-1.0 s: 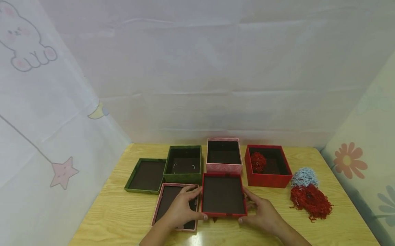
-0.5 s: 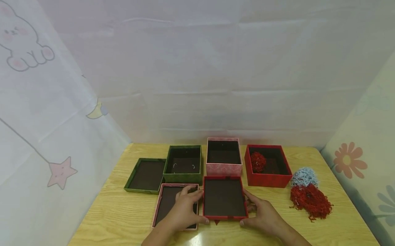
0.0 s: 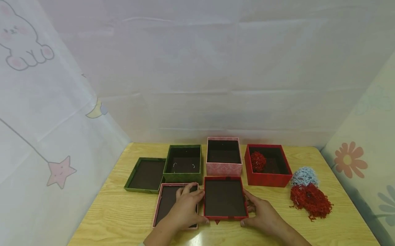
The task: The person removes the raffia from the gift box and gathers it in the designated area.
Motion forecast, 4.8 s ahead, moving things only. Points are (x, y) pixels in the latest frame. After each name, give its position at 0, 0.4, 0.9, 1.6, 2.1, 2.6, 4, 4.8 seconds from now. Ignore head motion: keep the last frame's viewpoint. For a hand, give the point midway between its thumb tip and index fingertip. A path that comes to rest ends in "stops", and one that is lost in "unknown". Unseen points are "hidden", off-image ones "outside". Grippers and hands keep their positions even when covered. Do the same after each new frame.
left hand: (202, 207) (202, 206) (205, 200) (211, 191) (219, 182) (228, 176) (249, 167) (251, 166)
right hand: (236, 205) (236, 204) (238, 199) (240, 192) (248, 181) (255, 172) (259, 157) (255, 157)

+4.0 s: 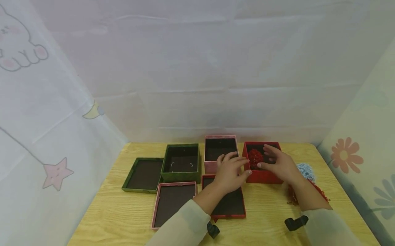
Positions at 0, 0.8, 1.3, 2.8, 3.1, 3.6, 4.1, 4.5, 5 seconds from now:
small red raffia ball: (256, 159) (255, 158) (255, 158) (254, 158) (254, 158) (254, 158) (260, 154) (266, 155) (272, 165)
right hand: (256, 155) (252, 155) (249, 157) (244, 159) (244, 159) (244, 160) (251, 155) (258, 155) (265, 166)

